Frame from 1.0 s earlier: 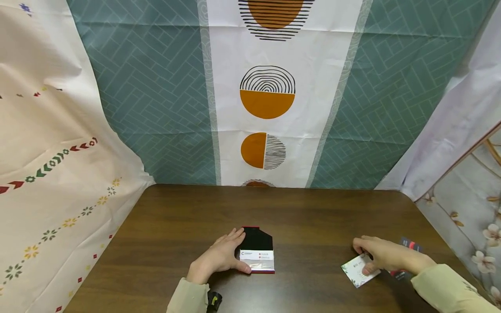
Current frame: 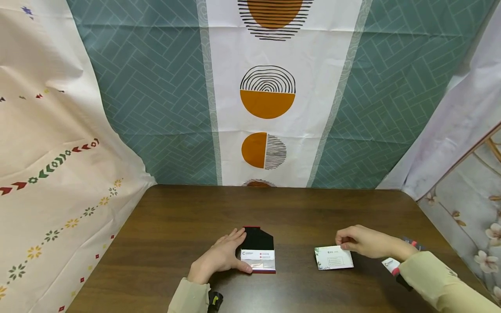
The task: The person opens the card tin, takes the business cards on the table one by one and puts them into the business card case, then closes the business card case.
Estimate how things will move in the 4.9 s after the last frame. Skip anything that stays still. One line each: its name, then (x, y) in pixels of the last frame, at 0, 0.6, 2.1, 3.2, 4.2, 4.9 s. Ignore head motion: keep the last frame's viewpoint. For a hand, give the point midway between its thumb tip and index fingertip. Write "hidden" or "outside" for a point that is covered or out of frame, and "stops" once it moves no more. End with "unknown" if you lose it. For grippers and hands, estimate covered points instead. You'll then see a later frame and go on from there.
white business card with green leaf pattern: (333, 257) (301, 242) (258, 243) (258, 252) (258, 258) (258, 257)
right hand: (339, 250) (309, 237) (263, 237) (264, 247) (264, 254) (274, 252)

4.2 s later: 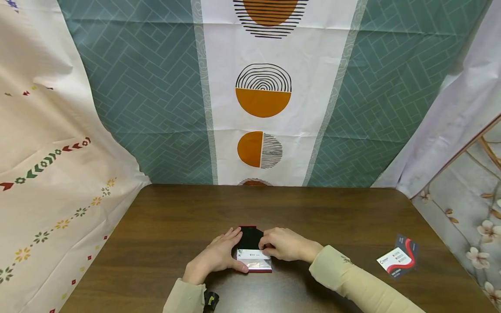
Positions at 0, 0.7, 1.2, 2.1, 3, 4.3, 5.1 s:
white business card with red wave: (395, 262) (395, 262) (395, 262) (395, 262) (396, 261) (399, 256) (353, 241)
right hand: (260, 254) (270, 252) (306, 241) (368, 235) (398, 261) (393, 253) (350, 236)

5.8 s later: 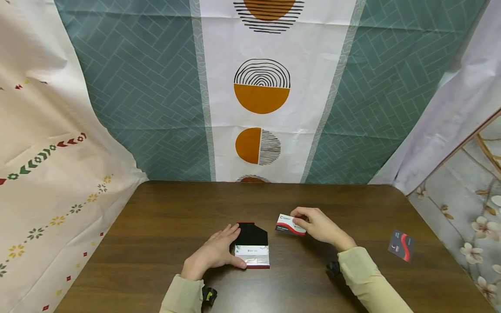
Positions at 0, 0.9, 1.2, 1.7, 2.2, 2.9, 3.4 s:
white business card with red wave: (291, 225) (261, 226) (255, 230) (253, 237) (252, 241) (252, 249) (251, 253)
right hand: (289, 222) (259, 222) (253, 226) (249, 232) (247, 237) (246, 244) (246, 249)

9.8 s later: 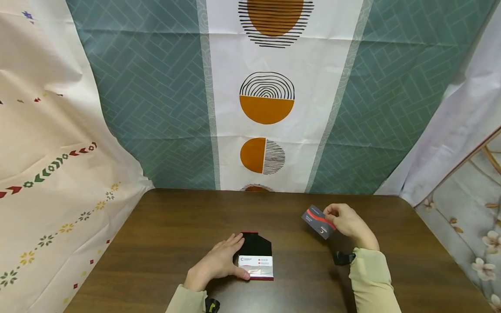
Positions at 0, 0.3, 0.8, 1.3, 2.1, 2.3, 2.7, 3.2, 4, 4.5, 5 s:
dark gray business card with red wave: (319, 222) (298, 224) (266, 240) (255, 248) (255, 261) stops
right hand: (323, 218) (301, 219) (268, 232) (258, 240) (257, 254) (256, 257) (253, 260) (254, 258) (264, 257) stops

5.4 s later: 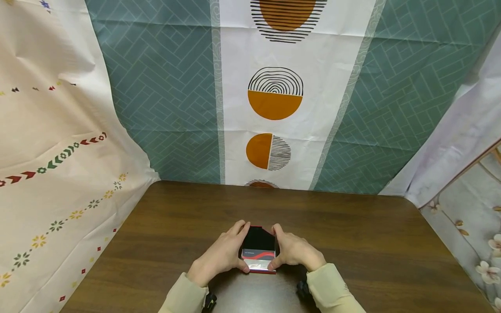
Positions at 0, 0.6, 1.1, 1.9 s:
left hand: (248, 246) (249, 251) (249, 257) unknown

